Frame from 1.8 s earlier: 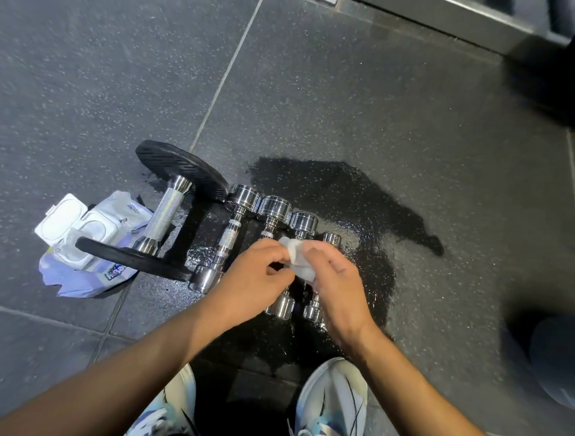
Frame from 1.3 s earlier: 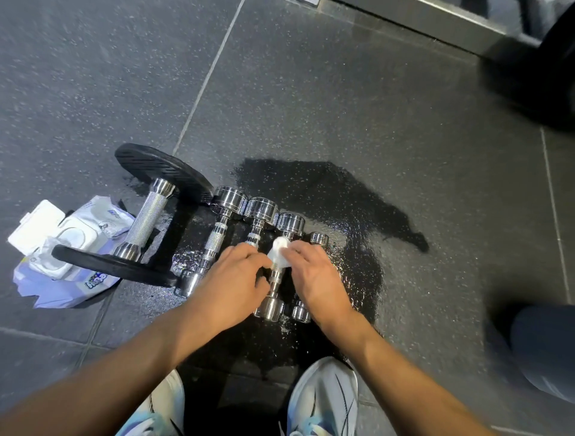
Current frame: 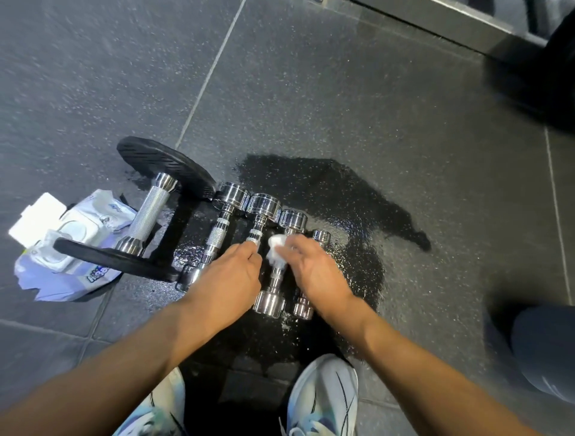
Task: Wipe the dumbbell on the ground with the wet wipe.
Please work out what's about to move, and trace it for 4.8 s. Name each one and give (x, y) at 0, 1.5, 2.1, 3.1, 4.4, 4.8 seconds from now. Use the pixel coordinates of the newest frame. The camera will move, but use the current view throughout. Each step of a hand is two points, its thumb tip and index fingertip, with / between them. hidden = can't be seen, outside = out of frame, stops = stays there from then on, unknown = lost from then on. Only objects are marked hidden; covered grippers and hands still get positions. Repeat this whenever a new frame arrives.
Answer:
white wet wipe: (276, 249) (279, 242) (280, 247) (280, 242) (272, 268) (274, 242)
left hand: (251, 269)/(254, 261) (250, 258)/(265, 248) (240, 262)/(259, 256) (241, 267)/(259, 258) (247, 273)/(263, 244) (243, 271)/(266, 236)
right hand: (294, 259)/(281, 247) (297, 260)/(276, 244) (297, 254)/(281, 247) (286, 257)/(284, 244) (278, 285)/(271, 280) (288, 249)/(282, 245)

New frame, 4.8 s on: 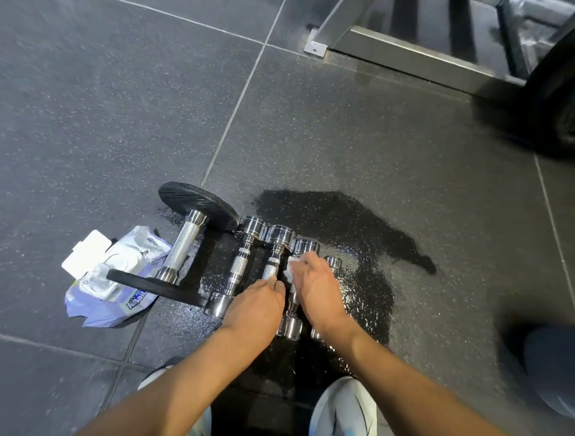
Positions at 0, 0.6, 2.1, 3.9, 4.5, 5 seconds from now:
white wet wipe: (291, 269) (297, 270) (296, 286) (291, 301) (294, 294) (293, 270)
right hand: (304, 275)/(298, 272) (309, 280)/(300, 272) (294, 304)/(284, 299) (304, 319)/(288, 303) (306, 300)/(300, 302) (309, 269)/(303, 265)

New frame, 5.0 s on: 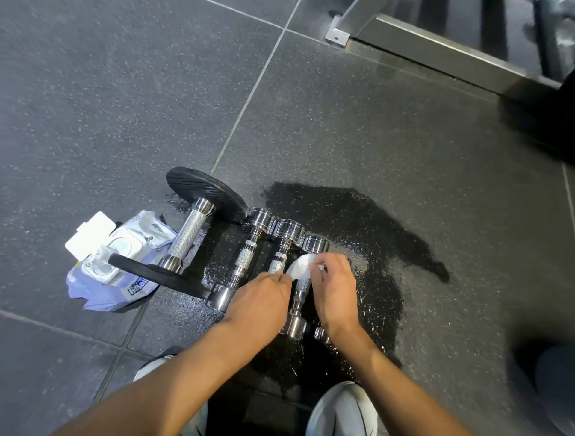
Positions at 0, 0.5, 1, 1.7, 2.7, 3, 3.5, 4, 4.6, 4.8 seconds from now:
white wet wipe: (301, 267) (314, 265) (308, 280) (310, 303) (306, 311) (304, 314) (285, 310) (283, 303) (297, 302) (297, 303)
left hand: (274, 289)/(287, 270) (313, 283)/(316, 257) (303, 303)/(306, 291) (293, 303)/(295, 309) (289, 302)/(303, 296) (276, 304)/(296, 298) (272, 293)/(295, 288) (274, 279)/(297, 269) (275, 287)/(297, 279) (278, 294)/(297, 287)
right hand: (318, 268)/(311, 263) (316, 277)/(307, 262) (314, 301)/(305, 294) (310, 303)/(307, 303) (308, 309)/(303, 305) (323, 315)/(303, 311) (288, 316)/(283, 294) (275, 306)/(280, 287) (306, 310)/(306, 300) (295, 305)/(304, 299)

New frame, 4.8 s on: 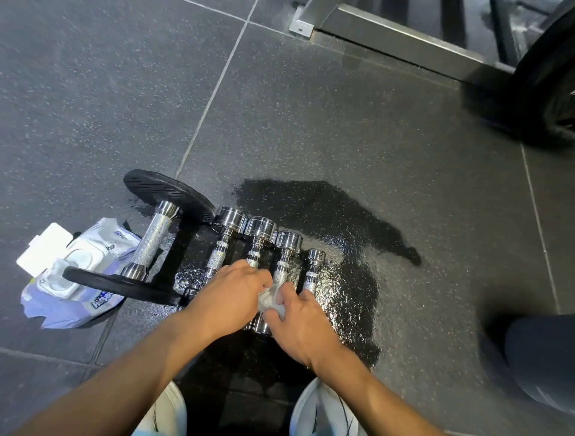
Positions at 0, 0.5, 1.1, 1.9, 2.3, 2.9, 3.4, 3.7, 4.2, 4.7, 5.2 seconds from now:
white wet wipe: (270, 300) (277, 282) (286, 268) (274, 288) (278, 276) (274, 294) (276, 282) (279, 276) (278, 279) (277, 307) (276, 277)
left hand: (251, 293)/(270, 285) (276, 265)/(279, 271) (269, 265)/(270, 259) (245, 281)/(255, 265) (244, 278)/(255, 259) (245, 274)/(254, 270) (243, 274)/(257, 271) (248, 275)/(257, 270) (246, 277)/(255, 273) (252, 279)/(257, 264) (281, 267)/(283, 270)
right hand: (269, 303)/(277, 296) (271, 281)/(271, 275) (292, 267)/(289, 256) (280, 286)/(273, 278) (288, 275)/(278, 263) (279, 299)/(267, 283) (284, 283)/(274, 272) (290, 272)/(278, 263) (287, 280)/(275, 272) (283, 302)/(273, 300) (316, 268)/(311, 277)

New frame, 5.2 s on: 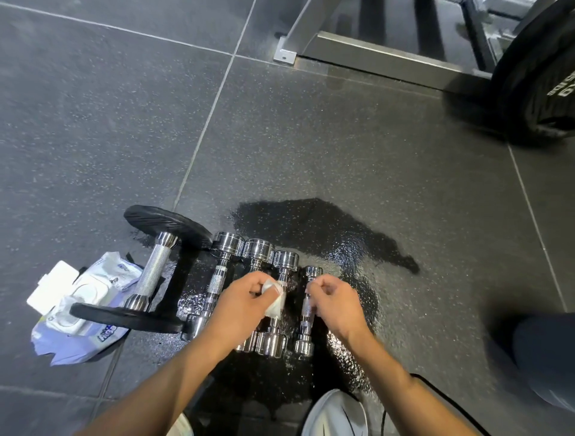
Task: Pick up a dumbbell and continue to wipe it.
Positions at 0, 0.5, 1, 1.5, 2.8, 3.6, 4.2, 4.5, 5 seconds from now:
white wet wipe: (273, 298) (270, 297) (270, 246) hidden hidden hidden hidden hidden hidden
smallest chrome dumbbell: (308, 311) (310, 310) (320, 257) hidden hidden hidden hidden hidden hidden
left hand: (277, 288)/(280, 290) (269, 281)/(275, 290) (269, 221)/(262, 239) unknown
right hand: (313, 285)/(309, 294) (299, 298)/(322, 315) (301, 244)/(315, 253) unknown

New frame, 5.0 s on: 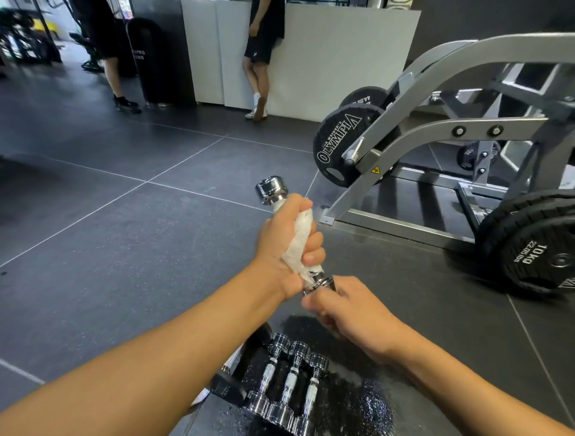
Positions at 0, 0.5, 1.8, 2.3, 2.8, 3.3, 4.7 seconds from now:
white wet wipe: (299, 245) (298, 236) (299, 231) (299, 230) (289, 223) (286, 246) (334, 274)
smallest chrome dumbbell: (296, 238) (297, 237) (299, 235) (296, 232) (294, 233) (326, 240) (319, 280)
left hand: (314, 207)/(296, 224) (312, 206)/(296, 220) (313, 195)/(301, 211) (310, 201)/(299, 206) (282, 188)/(279, 196) (297, 203)/(290, 225) (328, 269)/(341, 268)
right hand: (302, 305)/(328, 309) (305, 298)/(330, 308) (310, 284)/(311, 304) (305, 276)/(314, 300) (312, 287)/(330, 294) (365, 241)/(368, 270) (351, 247)/(366, 272)

